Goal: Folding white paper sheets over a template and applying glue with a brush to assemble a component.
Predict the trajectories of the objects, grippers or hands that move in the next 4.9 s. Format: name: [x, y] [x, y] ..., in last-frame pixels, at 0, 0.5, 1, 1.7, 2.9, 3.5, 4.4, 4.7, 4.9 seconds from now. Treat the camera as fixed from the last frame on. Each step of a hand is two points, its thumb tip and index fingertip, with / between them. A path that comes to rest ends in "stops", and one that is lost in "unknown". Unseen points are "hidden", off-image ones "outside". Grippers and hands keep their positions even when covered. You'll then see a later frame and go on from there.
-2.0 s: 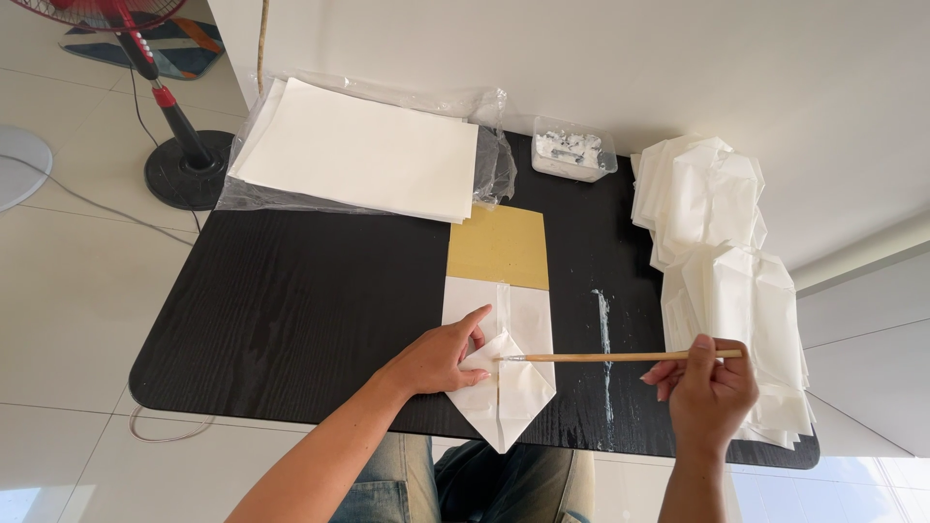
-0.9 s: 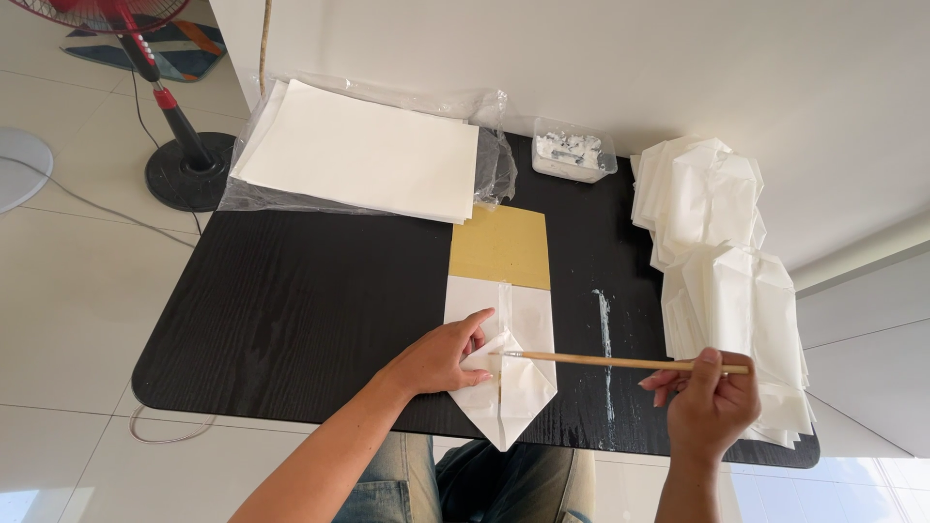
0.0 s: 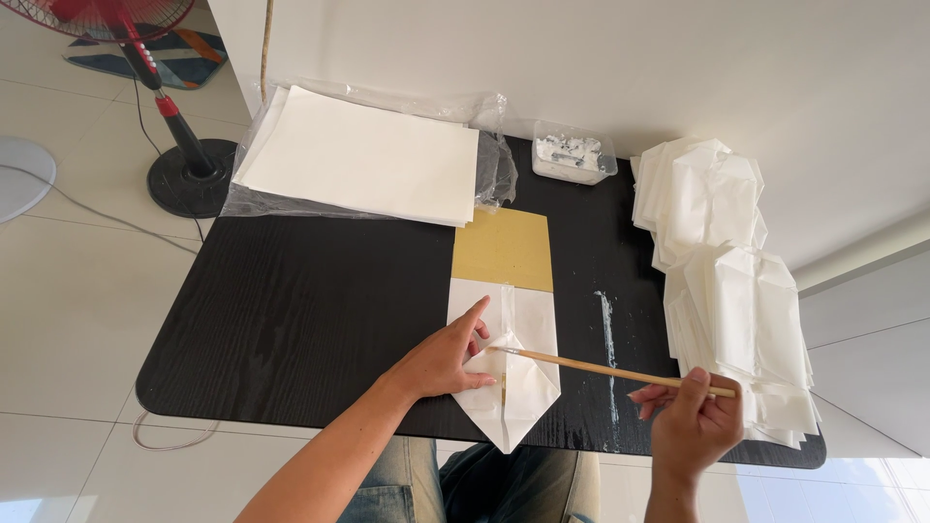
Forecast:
wooden glue brush: [613, 370] [615, 370] [614, 375] [636, 371] [631, 369] [633, 371] [641, 362] [611, 375] [620, 372]
right hand: [700, 368]/[685, 383] [708, 369]/[691, 386] [700, 372]/[684, 386] [738, 376]/[717, 391] [725, 360]/[705, 375] [727, 361]/[713, 377] [740, 360]/[724, 374] [700, 365]/[686, 384] [710, 361]/[693, 383]

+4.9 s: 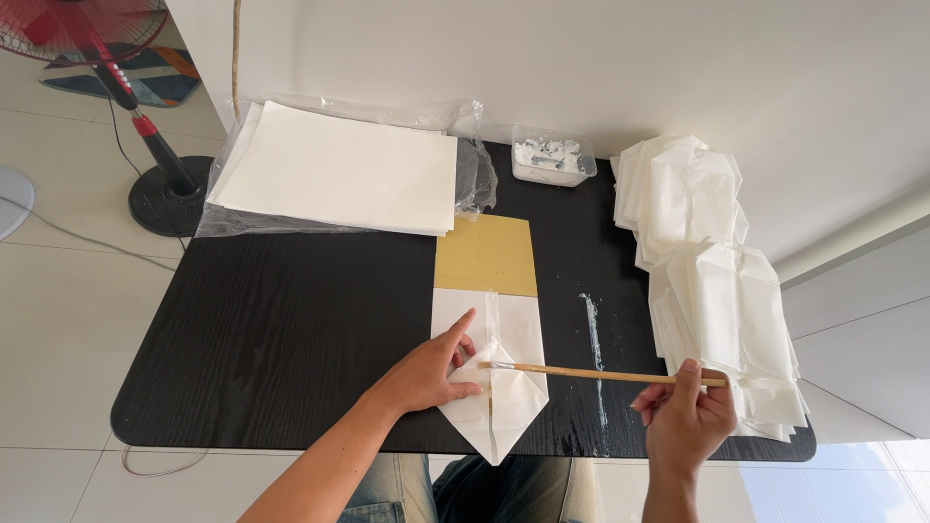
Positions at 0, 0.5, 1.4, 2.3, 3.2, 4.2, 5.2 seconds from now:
wooden glue brush: [603, 375] [631, 378] [656, 383] [639, 398] [546, 386] [619, 351] [600, 300]
left hand: [482, 393]/[474, 310] [483, 393]/[474, 310] [483, 392]/[475, 310] [481, 394]/[474, 310] [478, 393]/[469, 307] [483, 389]/[452, 291] [480, 386]/[453, 293]
right hand: [692, 360]/[676, 383] [735, 366]/[713, 390] [758, 377]/[736, 402] [730, 399]/[711, 402] [592, 384]/[591, 380] [693, 324]/[679, 342] [680, 283]/[663, 307]

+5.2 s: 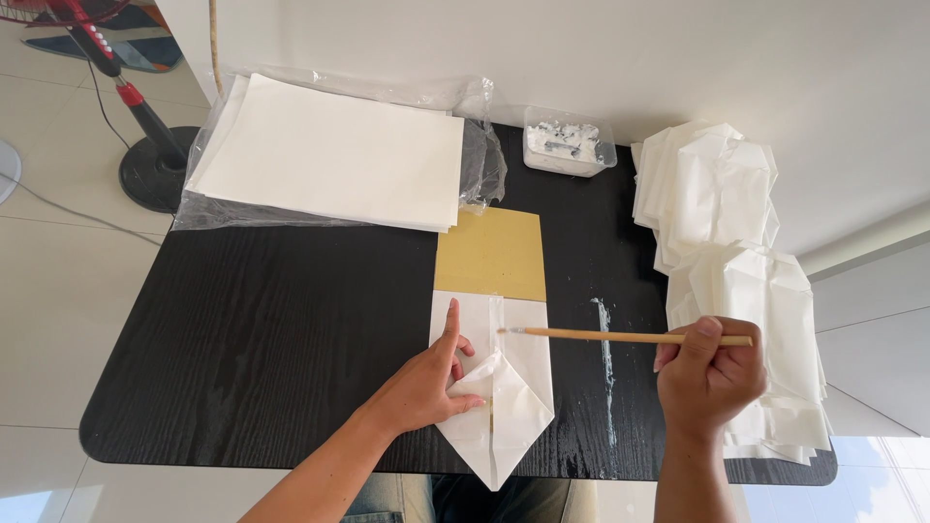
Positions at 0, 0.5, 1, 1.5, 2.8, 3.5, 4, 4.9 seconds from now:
wooden glue brush: [625, 336] [615, 349] [674, 234] [593, 166] [624, 162] stops
folded white paper sleeve: [491, 382] [491, 381] [492, 374] [492, 358] [485, 389] stops
left hand: [482, 404]/[455, 300] [485, 405]/[457, 299] [484, 403]/[459, 302] [485, 399]/[459, 304] [455, 428]/[490, 366] [457, 479]/[480, 411] [465, 468]/[489, 423] [489, 435]/[486, 347]
right hand: [715, 312]/[693, 337] [698, 312]/[676, 345] [774, 255]/[746, 259] [623, 169]/[616, 173] [520, 419]/[502, 404] [526, 455]/[487, 413] [507, 474]/[486, 441] [496, 434]/[512, 420]

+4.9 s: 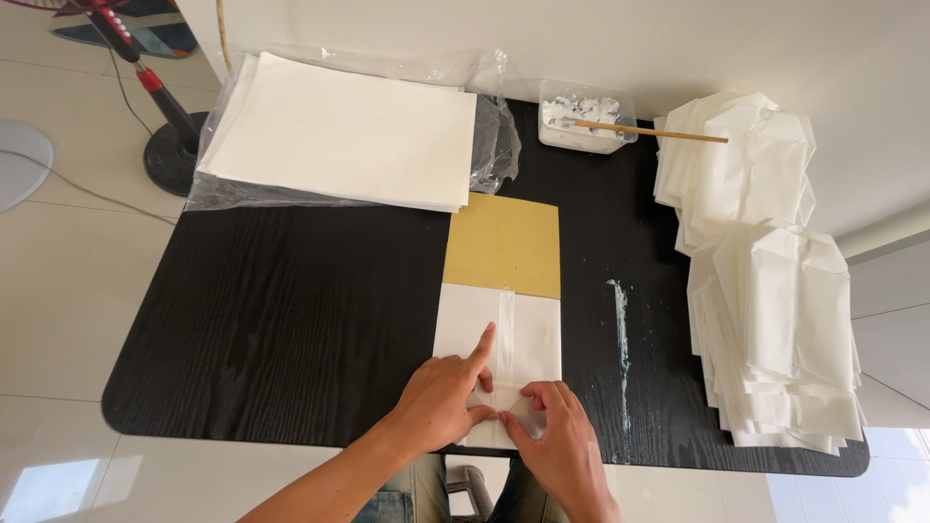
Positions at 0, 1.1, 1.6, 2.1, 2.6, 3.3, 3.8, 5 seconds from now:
wooden glue brush: [645, 131] [645, 123] [673, 127] [693, 255] outside outside outside outside
right hand: [506, 416]/[522, 401] [666, 113]/[655, 130] [677, 122]/[667, 120] [722, 266]/[709, 257] outside/[667, 501] outside outside/[665, 516] outside

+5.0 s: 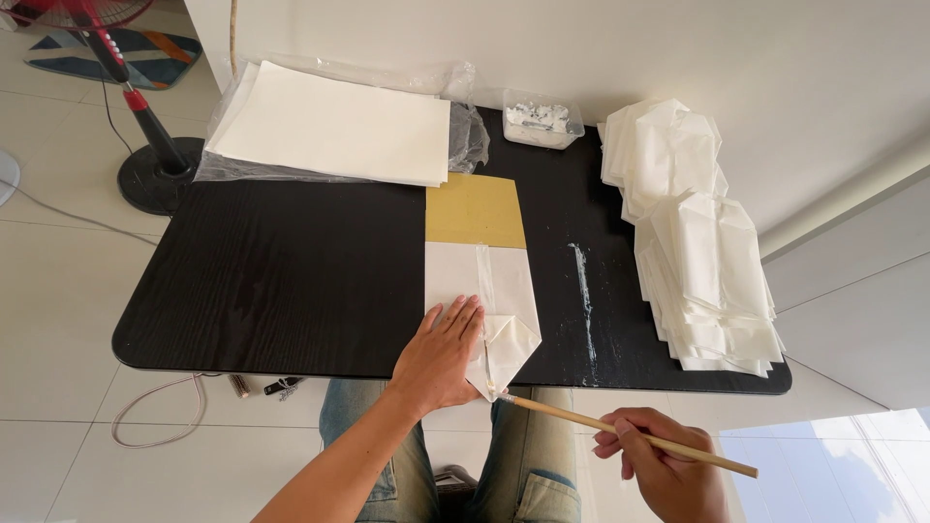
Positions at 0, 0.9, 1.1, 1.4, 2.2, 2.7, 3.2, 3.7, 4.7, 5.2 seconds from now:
wooden glue brush: [625, 431] [624, 444] [627, 450] [662, 448] [661, 452] [642, 425] [636, 440] [671, 428] [650, 417] [646, 441]
left hand: [495, 394]/[482, 310] [496, 392]/[479, 309] [501, 395]/[481, 307] [497, 391]/[481, 309] [493, 384]/[480, 307] [496, 386]/[497, 319] stops
right hand: [625, 421]/[604, 425] [626, 431]/[607, 433] [630, 438]/[611, 441] [669, 433]/[649, 432] [668, 439]/[649, 440] [648, 417]/[622, 410] [638, 429]/[612, 434] [688, 414]/[663, 417] [659, 411]/[636, 411] [657, 430]/[630, 442]

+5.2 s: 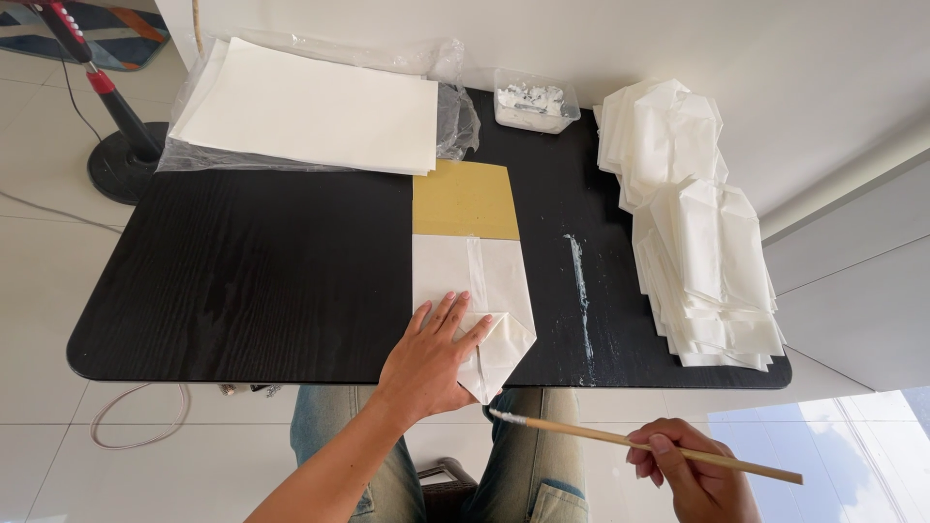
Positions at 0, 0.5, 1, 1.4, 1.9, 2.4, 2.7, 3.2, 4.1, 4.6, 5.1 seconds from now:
wooden glue brush: [645, 446] [629, 383] [665, 378] [658, 438] [648, 441] [659, 445] [632, 461] [627, 462] [636, 450] [649, 446] [658, 460]
right hand: [657, 434]/[628, 446] [654, 369]/[629, 386] [686, 364]/[659, 380] [663, 429]/[633, 426] [648, 431]/[621, 428] [663, 433]/[633, 427] [637, 449]/[610, 452] [630, 449]/[603, 456] [638, 437]/[611, 434] [657, 434]/[627, 430] [659, 444]/[628, 445]

